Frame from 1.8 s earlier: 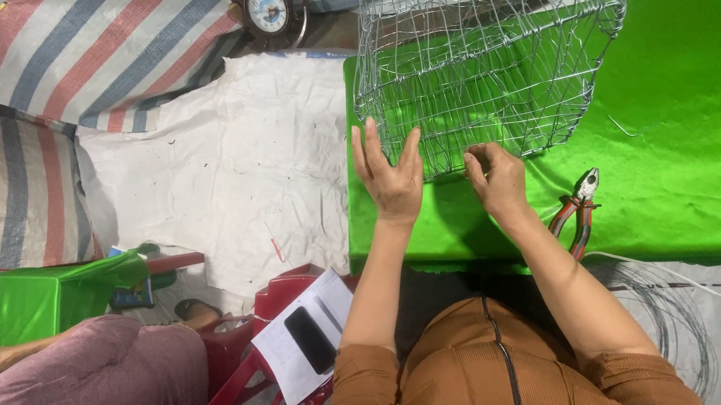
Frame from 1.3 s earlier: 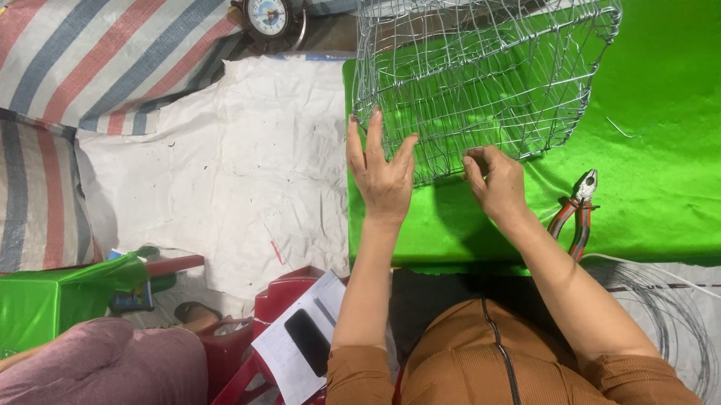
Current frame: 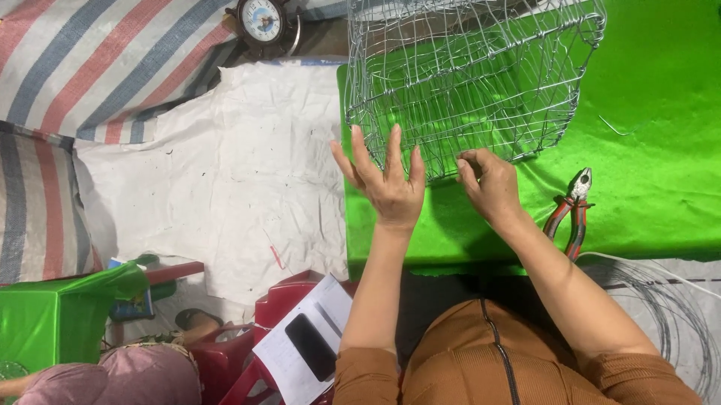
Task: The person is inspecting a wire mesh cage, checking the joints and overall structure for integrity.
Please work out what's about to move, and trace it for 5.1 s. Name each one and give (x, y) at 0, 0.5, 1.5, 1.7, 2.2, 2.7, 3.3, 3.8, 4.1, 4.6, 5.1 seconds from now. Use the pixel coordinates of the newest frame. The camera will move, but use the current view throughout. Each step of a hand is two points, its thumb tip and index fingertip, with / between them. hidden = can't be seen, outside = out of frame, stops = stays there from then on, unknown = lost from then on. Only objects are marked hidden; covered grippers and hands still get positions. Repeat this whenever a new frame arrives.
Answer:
left hand: (416, 146)/(399, 128) (415, 121)/(394, 102) (429, 125)/(404, 104) (432, 126)/(403, 105) (416, 164)/(395, 151) (403, 164)/(386, 156) (397, 160)/(383, 153) (413, 174)/(385, 154) (395, 173)/(383, 152) stops

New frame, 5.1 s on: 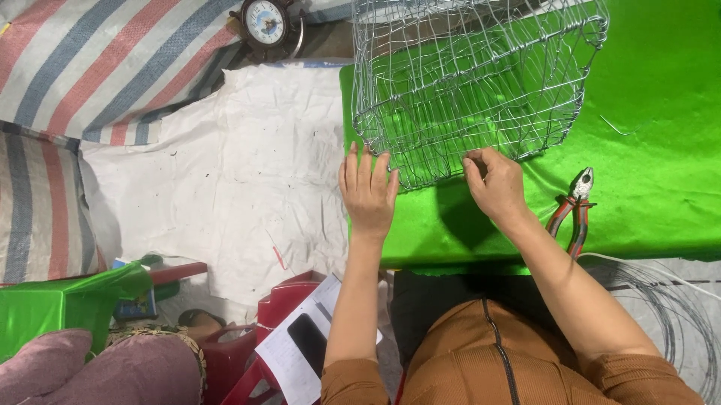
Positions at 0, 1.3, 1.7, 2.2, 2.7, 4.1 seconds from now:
left hand: (393, 169)/(385, 154) (402, 170)/(400, 160) stops
right hand: (465, 161)/(467, 160) (469, 180)/(467, 166) (493, 192)/(499, 165) (493, 198)/(501, 167) (473, 183)/(477, 171) (472, 174)/(475, 172)

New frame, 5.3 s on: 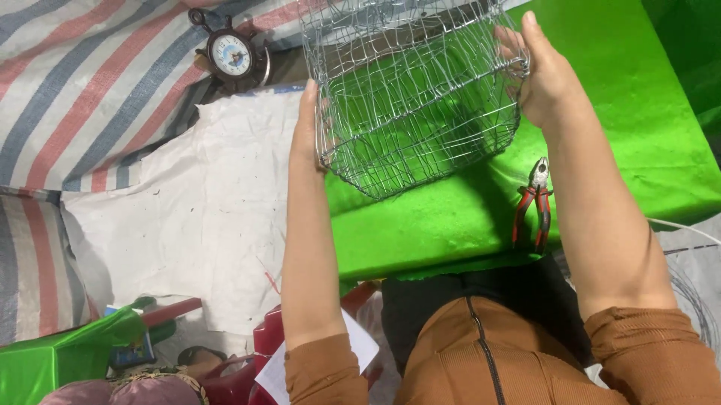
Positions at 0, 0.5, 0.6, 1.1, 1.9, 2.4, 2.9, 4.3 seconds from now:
wire mesh cage: (415, 90) (411, 93) (409, 105) (437, 116) (447, 178) (456, 188) (462, 173) (429, 132)
left hand: (312, 83)/(313, 85) (230, 158)/(258, 89) (231, 188)/(259, 115) (280, 208)/(292, 198) (312, 298)/(327, 269) (300, 320)/(337, 282) (328, 288)/(345, 239) (335, 232)/(339, 220)
right hand: (529, 18)/(494, 28) (693, 49)/outside (706, 83)/(596, 8) (634, 155)/(564, 91) (637, 196)/(568, 171) (656, 193)/(571, 176) (628, 142)/(553, 146) (539, 99)/(536, 74)

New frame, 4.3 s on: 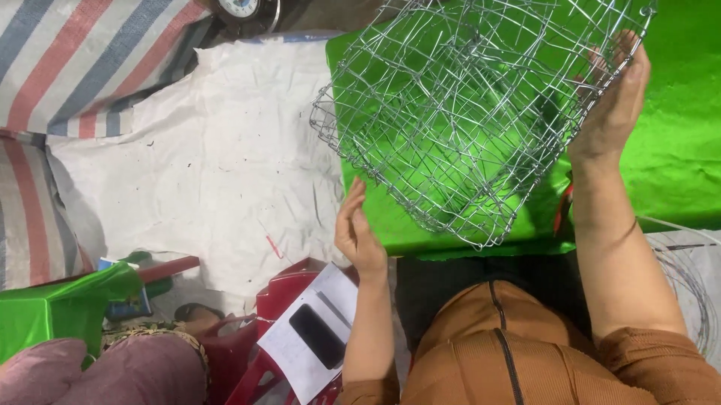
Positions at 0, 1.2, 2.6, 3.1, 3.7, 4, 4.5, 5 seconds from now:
wire mesh cage: (479, 101) (466, 92) (473, 72) (478, 73) (479, 81) (485, 83) (477, 62) (467, 40)
left hand: (361, 209)/(367, 196) (377, 199)/(361, 173) (329, 115)/(351, 97) (347, 148)/(352, 126) (356, 175)/(353, 149) (382, 214)/(364, 179) (320, 187)/(310, 135) (273, 73)/(313, 27)
right hand: (630, 71)/(625, 40) (626, 115)/(577, 86) (553, 172)/(584, 135) (610, 136)/(599, 101) (626, 136)/(599, 102) (664, 117)/(601, 84) (662, 144)/(612, 84) (472, 198)/(534, 151)

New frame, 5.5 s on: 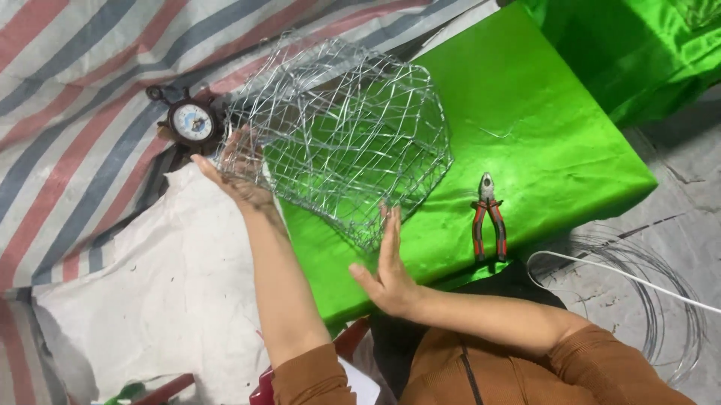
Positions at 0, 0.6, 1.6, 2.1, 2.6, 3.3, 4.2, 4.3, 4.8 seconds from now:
wire mesh cage: (336, 141) (331, 146) (336, 146) (335, 149) (335, 144) (329, 142) (347, 152) (348, 150) (340, 158)
left hand: (195, 169)/(237, 133) (230, 200)/(209, 182) (347, 281)/(312, 245) (387, 250)/(330, 248) (385, 253)/(342, 250) (375, 242)/(338, 241) (362, 243)/(312, 233) (367, 253)/(318, 246) (386, 236)/(367, 221)
right hand: (350, 266)/(390, 212) (352, 279)/(374, 225) (412, 220)/(462, 182) (429, 186)/(481, 151) (434, 176)/(470, 143) (428, 168)/(439, 143) (430, 177)/(435, 152) (431, 178)/(436, 153) (420, 190)/(430, 165)

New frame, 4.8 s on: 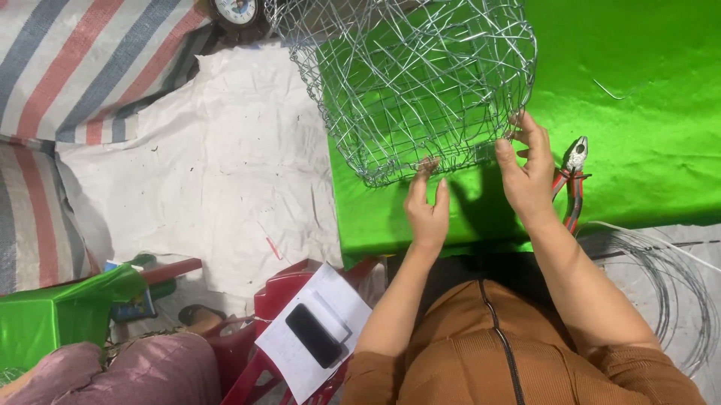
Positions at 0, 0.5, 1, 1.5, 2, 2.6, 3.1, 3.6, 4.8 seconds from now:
left hand: (439, 182)/(423, 160) (440, 178)/(437, 164) (457, 170)/(442, 139) (451, 184)/(421, 141) (443, 182)/(423, 141) (437, 174)/(425, 136) (437, 177)/(427, 148) (423, 202)/(416, 180) (422, 174)/(424, 173)
right hand: (501, 138)/(521, 111) (499, 142)/(522, 113) (501, 143)/(523, 114) (500, 145)/(522, 116) (491, 151)/(521, 118) (492, 154)/(520, 120) (494, 153)/(520, 121) (492, 157)/(519, 125) (492, 159)/(517, 128)

